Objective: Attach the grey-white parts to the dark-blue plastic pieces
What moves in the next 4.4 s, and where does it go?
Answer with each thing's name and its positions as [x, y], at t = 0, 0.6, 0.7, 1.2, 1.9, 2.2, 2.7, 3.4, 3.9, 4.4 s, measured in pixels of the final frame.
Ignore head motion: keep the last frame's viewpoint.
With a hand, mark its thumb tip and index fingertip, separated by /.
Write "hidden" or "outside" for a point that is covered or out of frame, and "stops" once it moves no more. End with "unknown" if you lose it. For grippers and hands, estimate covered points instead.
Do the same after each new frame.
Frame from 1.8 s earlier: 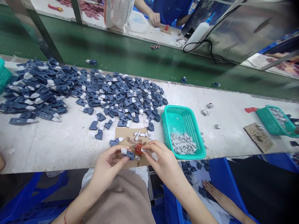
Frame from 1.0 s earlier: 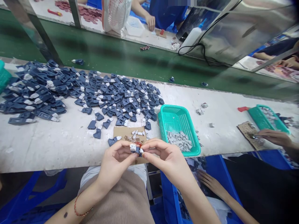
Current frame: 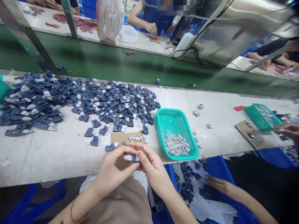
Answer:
dark-blue plastic piece with white tip: [132, 159] [116, 123] [108, 111] [113, 75] [98, 74] stops
dark-blue plastic piece with white tip: [157, 82] [157, 82] [157, 82] [157, 82] [151, 70] [156, 62] [126, 131] [122, 155] [127, 154] [131, 156]
small grey-white part: hidden hidden hidden [172, 128] [169, 127] [169, 127] [147, 147] [138, 152] [139, 151] [136, 157]
left hand: [137, 160]/[139, 154] [124, 122]/[125, 121] [119, 106]/[119, 105] [118, 73]/[118, 73] [145, 78]/[143, 77] [145, 73]/[145, 72] [125, 130]/[125, 127] [123, 157]/[122, 153] [129, 157]/[126, 152] [134, 159]/[129, 153]
right hand: [137, 150]/[128, 146] [187, 137]/[180, 137] [186, 136]/[180, 137] [174, 126]/[172, 128] [173, 127]/[169, 129] [173, 126]/[169, 129] [150, 147]/[149, 147] [139, 152]/[138, 156] [140, 151]/[139, 153] [137, 158]/[136, 157]

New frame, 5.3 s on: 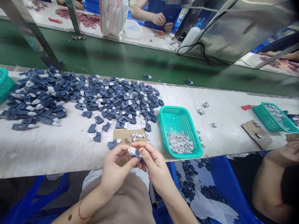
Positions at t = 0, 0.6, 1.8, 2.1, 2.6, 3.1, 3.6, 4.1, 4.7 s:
dark-blue plastic piece with white tip: [135, 153] [133, 146] [93, 68] stops
dark-blue plastic piece with white tip: [148, 77] [148, 77] [131, 71] [136, 66] [123, 143] [125, 153] [130, 151] [136, 152] [137, 155]
small grey-white part: hidden hidden [176, 125] [176, 124] [144, 149] [140, 148] [144, 148] [142, 153] [138, 154]
left hand: [141, 156]/[136, 152] [135, 145]/[142, 144] [132, 75]/[133, 74] [138, 67]/[135, 66] [126, 147]/[127, 140] [127, 155]/[127, 151] [133, 154]/[132, 150] [140, 157]/[137, 151] [141, 159]/[138, 154]
right hand: [140, 147]/[131, 146] [177, 134]/[172, 133] [178, 125]/[174, 125] [178, 125]/[175, 126] [146, 148]/[143, 149] [142, 149]/[140, 152] [144, 148]/[143, 148] [143, 154]/[142, 151] [146, 148]/[139, 148]

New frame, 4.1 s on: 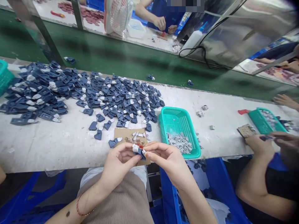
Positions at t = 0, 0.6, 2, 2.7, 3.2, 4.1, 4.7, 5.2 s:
dark-blue plastic piece with white tip: [139, 151] [140, 154] hidden hidden hidden [32, 46] stops
dark-blue plastic piece with white tip: [151, 77] [151, 77] [151, 77] [151, 77] [140, 47] [122, 151] [125, 151] [133, 150]
small grey-white part: hidden hidden hidden [174, 125] [172, 127] [141, 147] [139, 147] [139, 151]
right hand: [145, 153]/[144, 150] [149, 147]/[141, 147] [174, 134]/[171, 136] [177, 125]/[173, 125] [175, 127]/[171, 128] [145, 149]/[140, 147] [142, 148]/[138, 150] [140, 151]/[139, 148]

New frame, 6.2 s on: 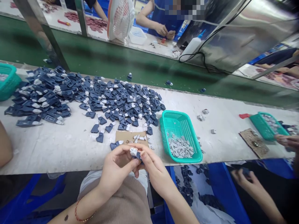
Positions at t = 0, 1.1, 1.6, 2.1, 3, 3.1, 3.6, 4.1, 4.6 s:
dark-blue plastic piece with white tip: [136, 154] [105, 76] [107, 61] [35, 49] stops
dark-blue plastic piece with white tip: [130, 77] [130, 77] [130, 77] [126, 56] [128, 151] [128, 153] [128, 153] [132, 152] [129, 152]
small grey-white part: hidden hidden [178, 125] [179, 131] [146, 149] [143, 151] [142, 150] [141, 152] [132, 154]
left hand: [141, 158]/[137, 155] [111, 78]/[112, 78] [112, 66]/[108, 66] [118, 63]/[116, 64] [129, 151]/[128, 149] [129, 153]/[128, 151] [130, 154]/[129, 152] [134, 154]/[133, 152] [133, 155]/[130, 153]
right hand: [141, 148]/[130, 145] [179, 134]/[175, 133] [180, 128]/[175, 127] [181, 132]/[176, 131] [149, 151]/[146, 150] [146, 151]/[142, 152] [144, 150]/[141, 155] [142, 153]/[141, 151] [134, 155]/[134, 154]

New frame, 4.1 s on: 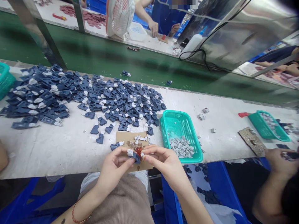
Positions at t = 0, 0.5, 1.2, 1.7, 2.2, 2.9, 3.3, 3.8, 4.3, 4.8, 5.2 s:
dark-blue plastic piece with white tip: [134, 156] [131, 156] [132, 155] [127, 96] [115, 63] [38, 56] stops
dark-blue plastic piece with white tip: [126, 73] [126, 73] [126, 73] [126, 73] [126, 73] [140, 74] hidden hidden hidden hidden hidden
dark-blue plastic piece with white tip: [169, 82] [169, 82] [169, 82] [169, 82] [169, 82] [169, 82] [169, 82] [190, 48] [153, 91] [123, 150] [128, 159]
small grey-white part: [143, 155] [134, 157] [134, 155] hidden hidden hidden hidden hidden hidden hidden hidden
small grey-white part: hidden hidden hidden hidden hidden hidden hidden hidden [179, 136] [177, 137] [148, 153]
left hand: [136, 157]/[134, 154] [134, 158]/[132, 156] [139, 158]/[138, 152] [131, 101]/[132, 100] [117, 67]/[115, 65] [130, 82]/[127, 81] [140, 73]/[138, 70] [139, 69]/[136, 67] [144, 92]/[142, 91] [124, 148]/[124, 143] [130, 162]/[125, 158]
right hand: [144, 156]/[143, 154] [136, 159]/[135, 157] [137, 148]/[129, 145] [175, 135]/[162, 129] [191, 136]/[186, 133] [183, 140]/[176, 140] [185, 140]/[179, 140] [186, 138]/[179, 139] [181, 137]/[177, 137] [180, 137]/[177, 136] [153, 154]/[148, 153]

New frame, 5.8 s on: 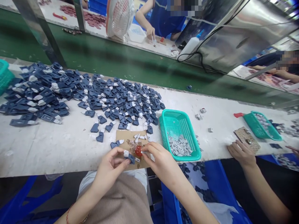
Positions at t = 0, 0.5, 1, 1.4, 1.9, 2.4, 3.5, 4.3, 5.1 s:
dark-blue plastic piece with white tip: [130, 157] [134, 156] [134, 156] [137, 157] [131, 135] [113, 70] [84, 64] stops
dark-blue plastic piece with white tip: [189, 87] [189, 87] [189, 87] [189, 87] [189, 87] [189, 87] [175, 75] [128, 141] [130, 155]
small grey-white part: [142, 151] [139, 156] [137, 158] [140, 157] hidden hidden hidden hidden hidden
small grey-white part: hidden hidden hidden hidden hidden hidden hidden [157, 144] [143, 151]
left hand: [131, 158]/[126, 155] [136, 158]/[131, 155] [136, 159]/[133, 156] [143, 160]/[140, 156] [146, 132]/[150, 131] [123, 66]/[122, 67] [169, 80]/[169, 77] [134, 137]/[132, 135] [133, 154]/[131, 151]
right hand: [146, 151]/[141, 153] [139, 158]/[139, 155] [139, 159]/[138, 155] [143, 150]/[134, 146] [181, 136]/[174, 135] [177, 137]/[171, 135] [181, 132]/[179, 134] [160, 143]/[158, 144] [146, 149]/[143, 154]

